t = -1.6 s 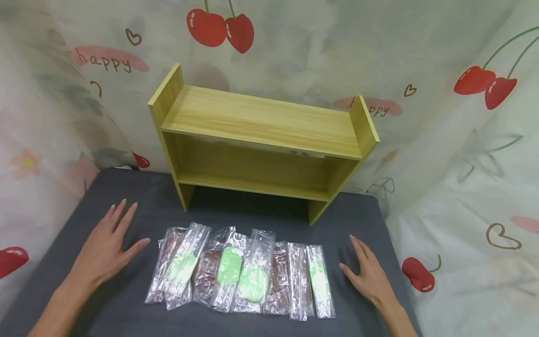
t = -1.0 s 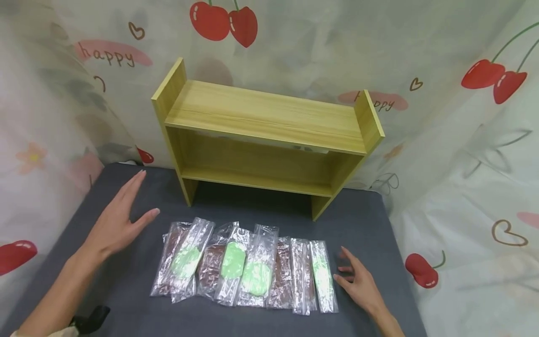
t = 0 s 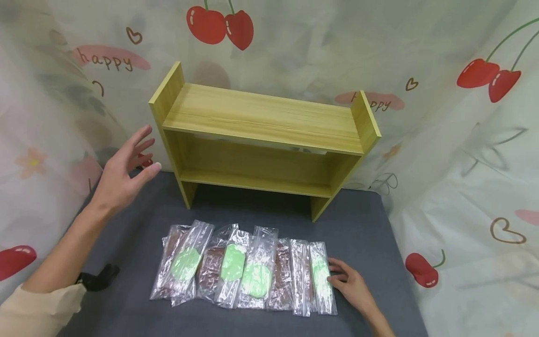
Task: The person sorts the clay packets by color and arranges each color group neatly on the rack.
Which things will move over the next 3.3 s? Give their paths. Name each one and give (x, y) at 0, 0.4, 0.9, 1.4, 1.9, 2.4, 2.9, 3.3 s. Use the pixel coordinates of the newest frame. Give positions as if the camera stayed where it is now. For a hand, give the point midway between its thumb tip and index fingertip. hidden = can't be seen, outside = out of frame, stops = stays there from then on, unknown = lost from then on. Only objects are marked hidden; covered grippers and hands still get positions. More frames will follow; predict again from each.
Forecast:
green clay packet: (322, 278) (321, 278) (321, 277) (323, 272) (323, 263) (314, 250) (300, 240) (289, 234)
left hand: (160, 148) (159, 128) (160, 113) (164, 103) (166, 97) (167, 92) stops
right hand: (324, 263) (322, 266) (320, 266) (324, 262) (323, 253) (316, 242) (303, 233) (293, 226)

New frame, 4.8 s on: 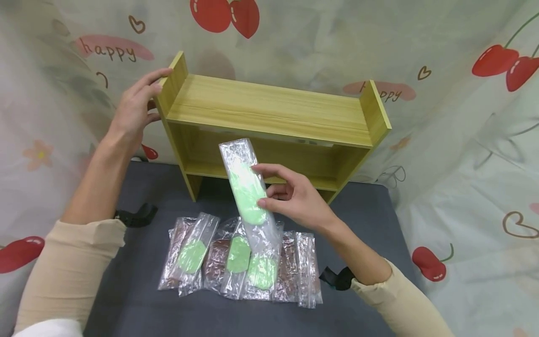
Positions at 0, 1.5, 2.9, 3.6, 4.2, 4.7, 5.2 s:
green clay packet: (248, 194) (214, 109) (194, 96) stops
right hand: (258, 186) (222, 103) (202, 92) (202, 94) (214, 97) (236, 106) (251, 128)

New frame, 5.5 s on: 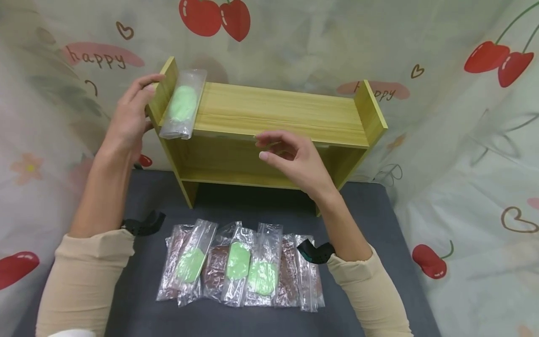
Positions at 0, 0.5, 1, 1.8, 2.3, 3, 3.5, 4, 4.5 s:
right hand: (260, 149) (280, 173) (291, 198) (293, 228) (288, 248) (283, 266) (279, 271) (276, 271) (269, 270)

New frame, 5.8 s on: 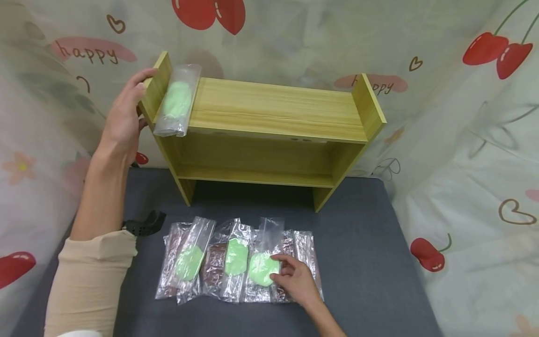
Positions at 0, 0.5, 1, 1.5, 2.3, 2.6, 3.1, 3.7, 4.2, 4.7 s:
wide green clay packet: (265, 256) (270, 248) (271, 235) (268, 224) (255, 196) (250, 179) (240, 146) (234, 112) (225, 96) (218, 94)
right hand: (270, 264) (277, 257) (279, 250) (277, 243) (267, 222) (262, 206) (255, 172) (247, 134) (235, 112) (225, 108)

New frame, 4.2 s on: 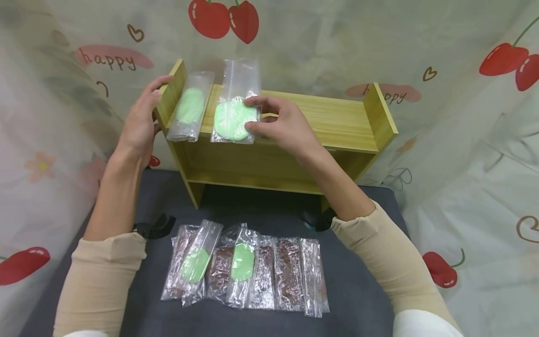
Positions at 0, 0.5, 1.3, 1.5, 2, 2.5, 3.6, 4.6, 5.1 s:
wide green clay packet: (237, 103) (230, 101) (223, 105) stops
right hand: (246, 119) (236, 114) (227, 119) (228, 117) (232, 113) (245, 118) (261, 173) (259, 216) (262, 229)

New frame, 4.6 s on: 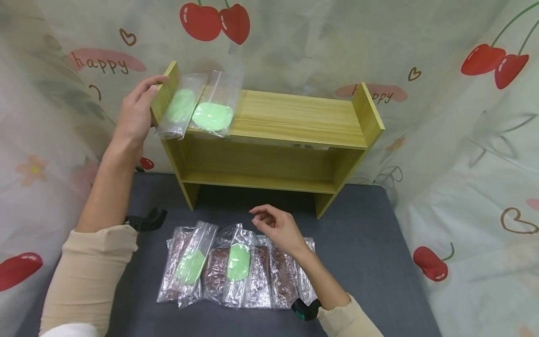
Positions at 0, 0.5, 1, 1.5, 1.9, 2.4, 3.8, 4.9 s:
green clay packet: (237, 266) (237, 266) (237, 266) (237, 266) (237, 265) (235, 264) (239, 259) (252, 245)
right hand: (253, 216) (256, 228) (256, 243) (249, 255) (243, 255) (237, 256) (241, 248) (255, 234)

